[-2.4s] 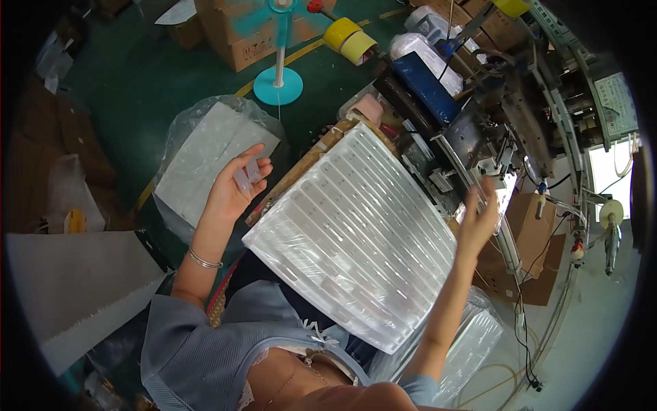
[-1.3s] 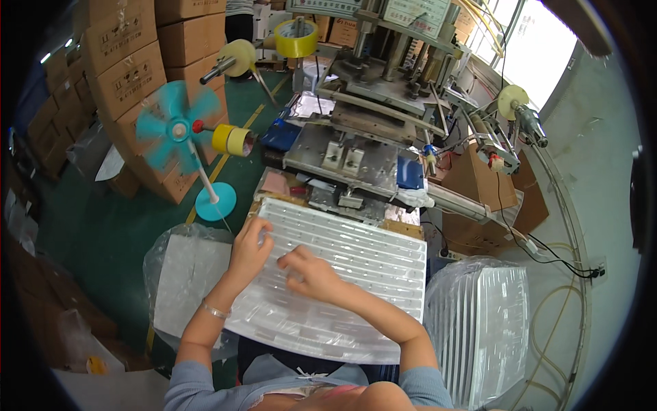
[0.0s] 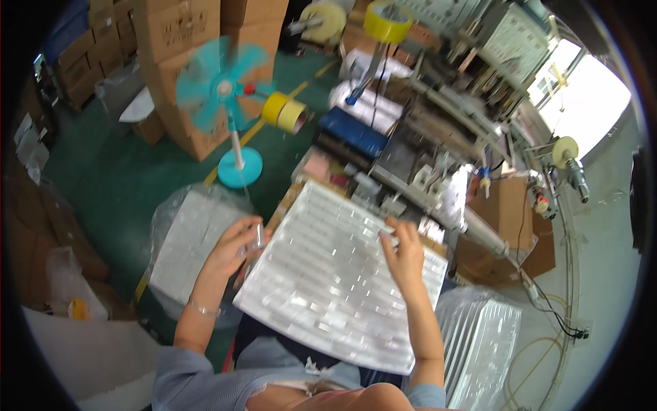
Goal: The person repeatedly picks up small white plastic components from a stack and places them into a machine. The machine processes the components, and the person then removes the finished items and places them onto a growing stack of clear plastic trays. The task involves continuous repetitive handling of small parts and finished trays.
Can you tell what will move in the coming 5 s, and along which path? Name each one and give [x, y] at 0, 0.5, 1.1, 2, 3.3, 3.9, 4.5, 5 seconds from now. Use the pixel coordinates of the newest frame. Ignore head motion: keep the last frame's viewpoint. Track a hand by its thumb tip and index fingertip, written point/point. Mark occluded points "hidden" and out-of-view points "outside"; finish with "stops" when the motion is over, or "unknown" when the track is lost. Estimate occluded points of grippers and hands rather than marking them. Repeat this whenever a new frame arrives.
clear plastic tube: hidden [297, 285] [398, 273] [392, 285] [345, 274] [404, 278] [400, 273] [411, 277]
left hand: [254, 227]/[260, 219] [271, 277]/[276, 269] [287, 287]/[297, 273] [289, 277]/[277, 245] [318, 251]/[317, 218] [407, 183]/[402, 137] [384, 166]/[373, 124] [377, 205]/[382, 179]
right hand: [383, 235]/[389, 223] [307, 291]/[300, 284] [390, 272]/[395, 266] [384, 285]/[385, 277] [339, 278]/[343, 268] [403, 282]/[405, 274] [398, 276]/[400, 268] [408, 280]/[410, 273]

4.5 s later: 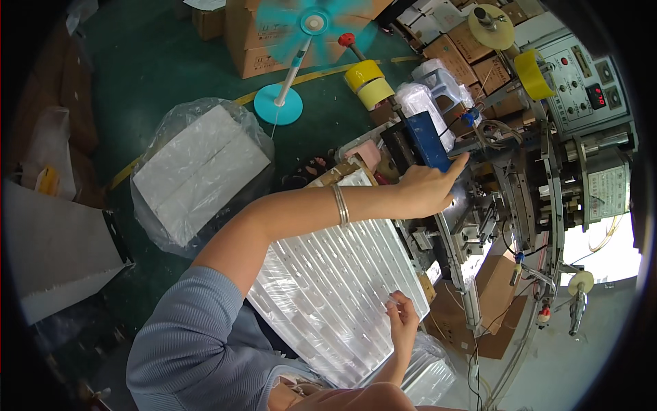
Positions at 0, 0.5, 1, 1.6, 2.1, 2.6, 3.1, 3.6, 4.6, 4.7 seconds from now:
clear plastic tube: hidden hidden hidden hidden [353, 203] [270, 182] [283, 263] [289, 256] hidden hidden
clear plastic tube: [392, 301] [398, 309] [405, 310] [482, 277] [489, 228] hidden hidden hidden hidden hidden
clear plastic tube: hidden hidden hidden hidden hidden hidden hidden [315, 287] [483, 276] [483, 268]
left hand: [444, 203]/[457, 158] [412, 231]/[429, 209] [421, 233]/[437, 217] [483, 248]/[487, 230] [363, 213]/[357, 210] [265, 167]/[281, 176] [281, 253]/[290, 251] [287, 261]/[295, 262] [475, 234]/[483, 216] [477, 238]/[486, 220]
right hand: [390, 303]/[393, 296] [395, 311]/[399, 305] [401, 312]/[404, 306] [478, 282]/[485, 278] [487, 228]/[490, 224] [410, 277]/[417, 263] [318, 295]/[310, 282] [316, 296]/[312, 288] [468, 272]/[478, 268] [470, 265]/[479, 261]

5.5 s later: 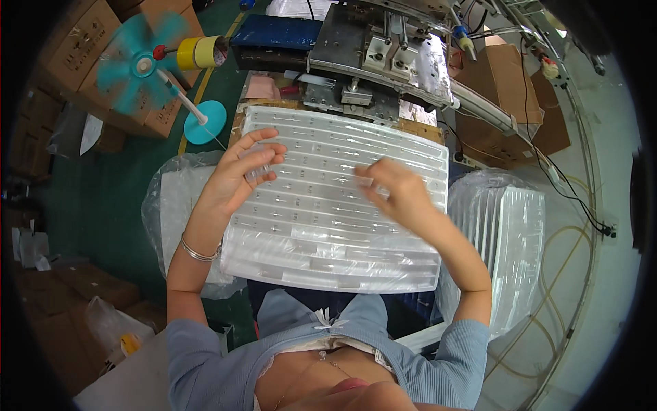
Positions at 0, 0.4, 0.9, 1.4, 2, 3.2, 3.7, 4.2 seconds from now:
clear plastic tube: [263, 156] [279, 183] [290, 164] hidden hidden hidden hidden hidden
clear plastic tube: [396, 28] hidden hidden hidden [263, 142] hidden hidden hidden
clear plastic tube: hidden hidden [404, 162] [447, 95] [403, 27] hidden [401, 26] [401, 26]
left hand: [267, 149]/[273, 136] [293, 190]/[295, 177] [290, 170]/[301, 154] [370, 43]/[383, 30] [266, 119]/[280, 111] [301, 240]/[310, 224] [302, 253]/[296, 238] [315, 253]/[317, 243]
right hand: [364, 191]/[358, 175] [343, 231]/[333, 227] [393, 168]/[396, 158] [442, 106]/[446, 92] [397, 40]/[404, 21] [396, 231]/[392, 217] stops

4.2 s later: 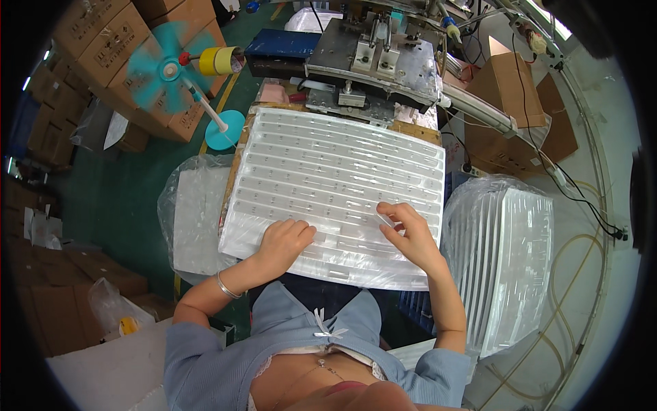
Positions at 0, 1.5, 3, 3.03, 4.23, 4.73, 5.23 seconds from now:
clear plastic tube: [381, 31] [381, 31] [270, 158] [271, 159] hidden hidden hidden
clear plastic tube: [385, 219] [423, 178] [378, 33] [378, 33] [378, 33] [363, 51] [356, 183]
clear plastic tube: hidden hidden hidden hidden [441, 125] [391, 41] [381, 33]
left hand: [309, 244]/[311, 234] [355, 222]/[365, 208] [256, 151]/[274, 146] [259, 152]/[276, 146] [341, 88]/[349, 75] [369, 62]/[364, 50] [349, 202]/[346, 187]
right hand: [384, 228]/[380, 209] [418, 178]/[418, 170] [387, 198]/[385, 190] [381, 207]/[377, 199] [443, 137]/[444, 124] [390, 47]/[393, 36] [405, 129]/[408, 120]

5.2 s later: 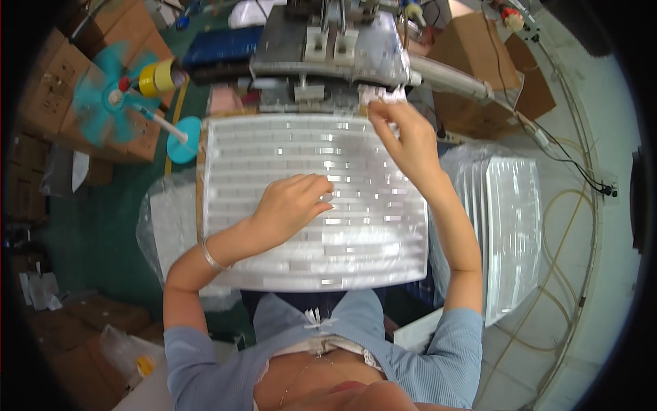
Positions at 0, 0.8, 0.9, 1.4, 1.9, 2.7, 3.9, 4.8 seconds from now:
clear plastic tube: [334, 14] [334, 14] [334, 14] [334, 14] [262, 72] [166, 202] hidden hidden
clear plastic tube: hidden [360, 247] [380, 234] [428, 172] [410, 69] [303, 16] hidden [295, 266]
clear plastic tube: hidden hidden hidden hidden hidden hidden [392, 123] [338, 11]
left hand: [326, 210]/[320, 196] [332, 242]/[338, 234] [331, 243]/[337, 235] [356, 245]/[368, 231] [362, 34]/[345, 21] [158, 190]/[170, 189] [278, 121]/[269, 102] [288, 249]/[297, 253]
right hand: [375, 121]/[377, 110] [368, 248]/[357, 234] [383, 235]/[374, 215] [420, 178]/[428, 161] [411, 84]/[413, 71] [299, 150]/[283, 130] [394, 135]/[395, 118] [338, 30]/[348, 5]

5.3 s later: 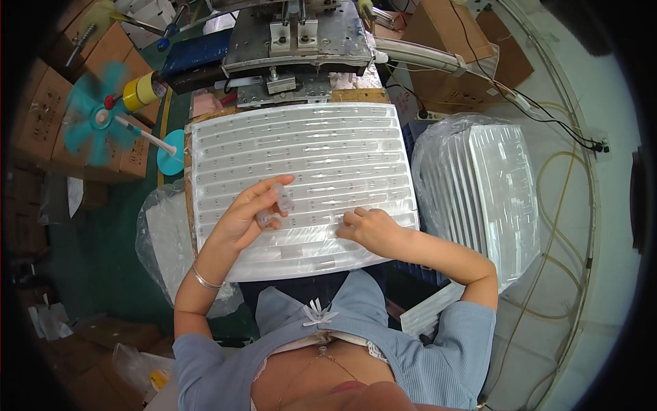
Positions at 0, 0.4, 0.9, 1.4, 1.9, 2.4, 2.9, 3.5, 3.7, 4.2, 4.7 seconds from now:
clear plastic tube: [294, 10] [294, 10] [294, 10] [279, 25] [328, 146] [386, 206] hidden hidden hidden hidden hidden
clear plastic tube: hidden [424, 168] [437, 129] [297, 5] [288, 1] [288, 1] [288, 1] [288, 1] [266, 32] [220, 121] [216, 176]
clear plastic tube: hidden hidden hidden hidden hidden hidden [451, 198] [431, 120] [386, 70] [295, 6] hidden
left hand: [275, 193]/[289, 184] [362, 220]/[369, 206] [277, 106]/[277, 86] [287, 37]/[282, 19] [333, 161]/[333, 143] [379, 210]/[386, 200] [403, 208]/[411, 203] [318, 47]/[304, 26] [317, 23]/[303, 11] [225, 130]/[221, 114] [202, 163]/[221, 150]
right hand: [353, 235]/[341, 229] [418, 174]/[420, 161] [430, 133]/[435, 117] [308, 22]/[308, 8] [359, 72]/[365, 62] [375, 239]/[361, 225] [449, 205]/[457, 201] [437, 136]/[437, 127] [393, 81]/[395, 69] [297, 17]/[300, 4] [295, 255]/[278, 247]

